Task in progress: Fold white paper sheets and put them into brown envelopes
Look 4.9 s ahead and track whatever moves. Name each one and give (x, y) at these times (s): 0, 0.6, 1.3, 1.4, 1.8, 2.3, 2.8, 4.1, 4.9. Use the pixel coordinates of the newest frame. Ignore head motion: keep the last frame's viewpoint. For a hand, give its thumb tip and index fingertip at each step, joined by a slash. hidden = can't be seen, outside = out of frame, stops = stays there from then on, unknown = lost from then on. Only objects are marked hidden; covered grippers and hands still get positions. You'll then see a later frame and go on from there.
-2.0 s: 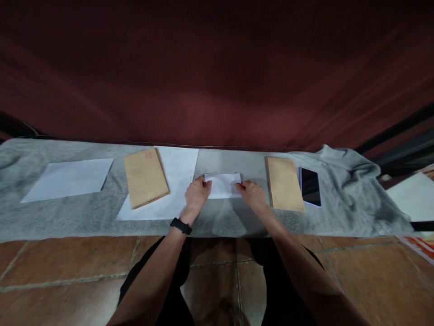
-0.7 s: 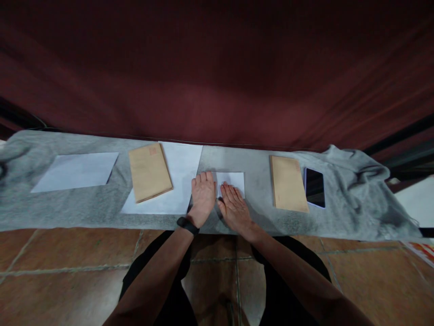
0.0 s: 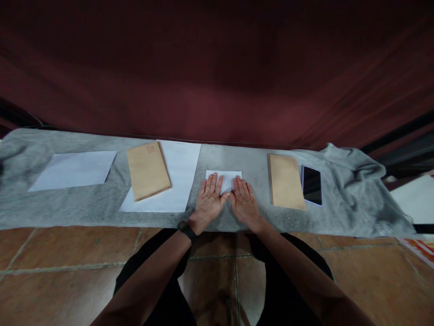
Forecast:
left hand: (227, 194)/(222, 178) (222, 193)/(219, 177) (240, 213)/(238, 197) (241, 214)/(238, 197) (241, 215)/(238, 196) (228, 200)/(229, 186) (221, 185)/(220, 172) (242, 195)/(244, 183) (235, 216)/(235, 202)
right hand: (231, 195)/(234, 181) (239, 192)/(241, 179) (229, 184)/(230, 173) (230, 183)/(231, 171) (234, 180)/(237, 170) (231, 199)/(230, 183) (224, 211)/(225, 191) (246, 182)/(240, 188) (225, 193)/(220, 184)

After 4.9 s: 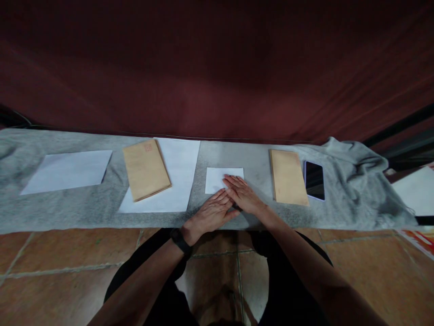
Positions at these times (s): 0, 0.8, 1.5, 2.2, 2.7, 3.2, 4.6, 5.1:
left hand: (238, 214)/(237, 200) (225, 191)/(216, 176) (226, 185)/(220, 171) (239, 208)/(241, 191) (244, 212)/(245, 196) (244, 212)/(245, 195) (242, 210)/(244, 194) (239, 204)/(240, 189)
right hand: (227, 191)/(221, 182) (232, 185)/(234, 171) (234, 185)/(235, 170) (241, 180)/(236, 170) (242, 176)/(241, 166) (241, 176)/(239, 165) (243, 178)/(244, 170) (243, 179)/(241, 178)

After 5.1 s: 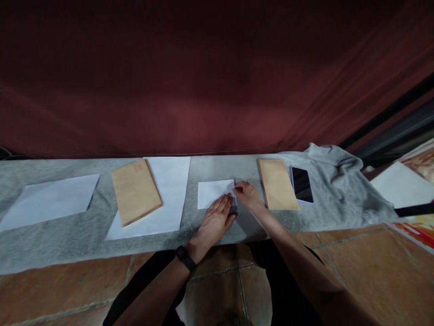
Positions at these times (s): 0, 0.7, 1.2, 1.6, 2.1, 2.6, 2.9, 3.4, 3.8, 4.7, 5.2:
folded white paper sheet: (216, 194) (211, 186) (215, 186) (221, 196) stops
left hand: (233, 216)/(233, 200) (218, 197)/(219, 189) (203, 191)/(198, 191) (204, 203)/(203, 194) (206, 206)/(205, 199) (222, 212)/(224, 194) (217, 202)/(213, 187) (218, 199)/(208, 185) (221, 201)/(213, 186) (238, 230)/(239, 217) (221, 210)/(221, 195)
right hand: (235, 190)/(234, 189) (229, 184)/(226, 181) (228, 188)/(226, 188) (237, 194)/(236, 193) (238, 191)/(238, 182) (216, 211)/(216, 194) (222, 208)/(224, 192) (229, 201)/(233, 186) (234, 198)/(235, 185) (218, 203)/(213, 195) (224, 200)/(219, 190)

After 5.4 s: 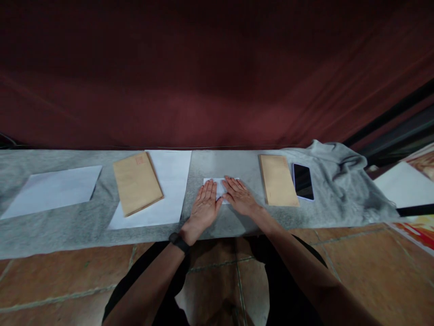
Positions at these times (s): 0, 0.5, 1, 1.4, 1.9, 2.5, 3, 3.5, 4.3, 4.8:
left hand: (221, 199)/(216, 184) (220, 195)/(211, 180) (218, 193)/(209, 178) (221, 204)/(218, 187) (220, 202)/(214, 185) (234, 222)/(230, 205) (238, 228)/(235, 208) (230, 230)/(231, 209) (219, 208)/(216, 192) (216, 198)/(213, 181)
right hand: (225, 196)/(222, 183) (230, 195)/(231, 180) (235, 192)/(236, 177) (224, 206)/(226, 188) (234, 199)/(236, 184) (217, 203)/(212, 195) (214, 194)/(208, 187) (215, 188)/(212, 179) (223, 183)/(225, 170) (230, 181)/(234, 169)

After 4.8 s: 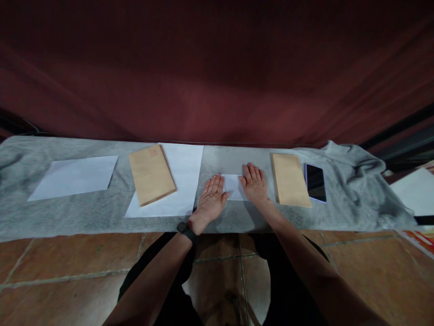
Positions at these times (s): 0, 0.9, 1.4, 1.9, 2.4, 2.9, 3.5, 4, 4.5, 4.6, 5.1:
left hand: (227, 194)/(224, 177) (228, 189)/(222, 174) (227, 188)/(220, 174) (226, 203)/(226, 188) (229, 207)/(227, 193) (227, 206)/(227, 193) (231, 216)/(230, 200) (241, 197)/(243, 184) (238, 196)/(240, 182) stops
right hand: (242, 177)/(245, 165) (232, 197)/(237, 182) (237, 195)/(242, 181) (245, 196)/(249, 183) (246, 197)/(250, 183) (245, 196)/(249, 183) (241, 216)/(242, 201) (243, 216)/(245, 201) (242, 200)/(240, 188) (242, 195)/(241, 183) (243, 193)/(245, 180)

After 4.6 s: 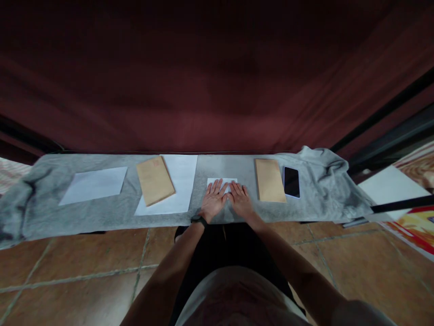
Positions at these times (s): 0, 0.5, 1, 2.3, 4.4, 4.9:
left hand: (226, 195)/(227, 184) (226, 195)/(227, 184) (220, 207)/(221, 194) (220, 211)/(221, 199) (215, 189)/(213, 186) (206, 193)/(207, 198)
right hand: (229, 195)/(229, 185) (231, 193)/(233, 182) (230, 193)/(232, 182) (216, 189)/(215, 179) (227, 203)/(228, 191) (235, 194)/(232, 193)

